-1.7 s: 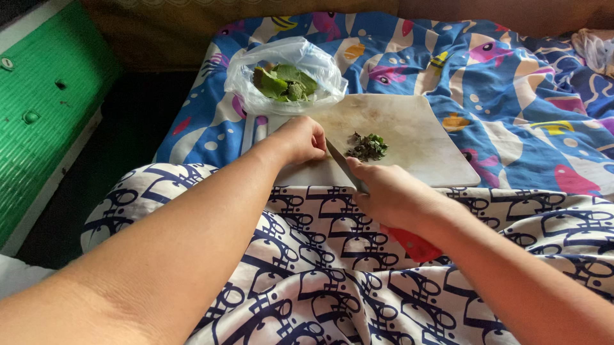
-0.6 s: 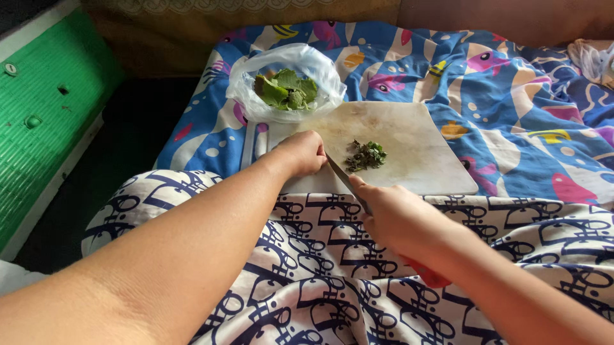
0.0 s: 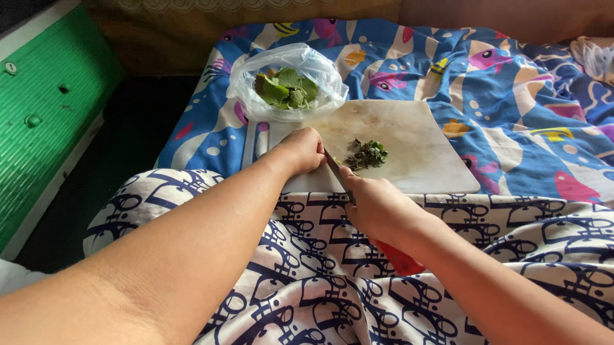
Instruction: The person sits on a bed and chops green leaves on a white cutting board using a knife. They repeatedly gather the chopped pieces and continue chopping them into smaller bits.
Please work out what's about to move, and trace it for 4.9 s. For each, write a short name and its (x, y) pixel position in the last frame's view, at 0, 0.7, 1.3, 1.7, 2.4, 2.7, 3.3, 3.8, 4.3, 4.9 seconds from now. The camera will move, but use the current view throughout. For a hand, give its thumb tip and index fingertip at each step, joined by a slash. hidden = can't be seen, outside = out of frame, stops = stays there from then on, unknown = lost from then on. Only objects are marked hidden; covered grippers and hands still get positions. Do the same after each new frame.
knife with red handle: (349, 194) (359, 173) (385, 184) (392, 186) (373, 187) (382, 183) (373, 178) (398, 197) (372, 179) (375, 196)
green leaf: hidden hidden hidden (344, 148) (344, 153) (344, 155) (347, 161) (343, 154) stops
left hand: (324, 162)/(318, 159) (322, 134)/(318, 138) (295, 96)/(289, 96) (335, 146)/(335, 143) (345, 161)/(335, 154) (343, 166)/(333, 153) (344, 165)/(334, 155) (336, 158)/(331, 153) (331, 159)/(331, 153) (329, 160)/(329, 154)
right hand: (349, 207)/(340, 160) (377, 203)/(362, 156) (390, 201)/(378, 153) (392, 200)/(385, 155) (372, 197)/(357, 157) (374, 195)/(363, 156) (374, 190)/(353, 149) (396, 211)/(370, 169) (370, 190)/(353, 151) (379, 209)/(359, 169)

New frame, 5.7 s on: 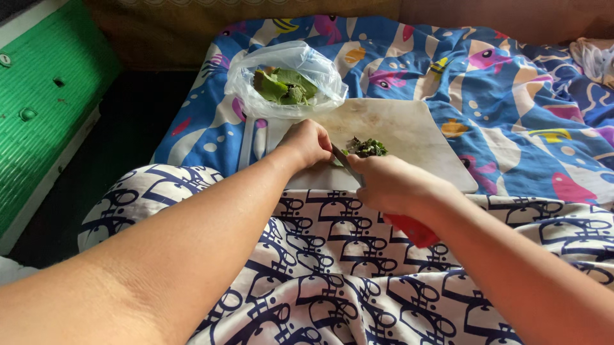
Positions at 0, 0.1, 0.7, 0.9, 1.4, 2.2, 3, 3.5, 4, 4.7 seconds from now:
knife with red handle: (360, 180) (365, 192) (361, 182) (354, 181) (400, 171) (397, 184) (391, 193) (393, 182) (371, 188) (375, 190)
green leaf: (338, 158) (342, 158) (341, 155) (339, 155) (345, 157) (353, 157) (351, 153) (351, 155) hidden hidden
left hand: (330, 160)/(329, 152) (330, 160)/(328, 153) (330, 159)/(325, 151) (330, 160)/(326, 152) (346, 149)/(327, 146) (346, 165)/(345, 150) (346, 158)/(343, 154) (344, 153)/(341, 151) (343, 155)/(341, 154) (338, 154)/(329, 140)
right hand: (362, 195)/(348, 154) (373, 205)/(354, 166) (356, 194)/(347, 152) (358, 196)/(346, 158) (388, 188)/(382, 148) (386, 198)/(379, 158) (396, 209)/(377, 169) (386, 197)/(373, 155) (376, 197)/(359, 155) (376, 203)/(361, 162)

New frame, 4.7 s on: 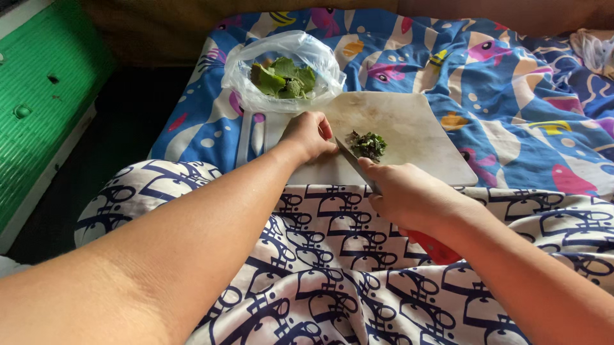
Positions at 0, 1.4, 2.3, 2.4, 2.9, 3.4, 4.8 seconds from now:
knife with red handle: (373, 187) (382, 193) (359, 180) (367, 184) stops
left hand: (335, 150)/(327, 137) (329, 145)/(327, 143) (329, 152)/(324, 142) (328, 150)/(323, 141) (325, 149)/(325, 143) (323, 155)/(320, 141) (326, 157)/(322, 158)
right hand: (374, 200)/(358, 158) (381, 207)/(368, 163) (363, 195)/(344, 150) (373, 199)/(355, 154) (356, 198)/(349, 154) (360, 198)/(346, 156) (369, 202)/(352, 155)

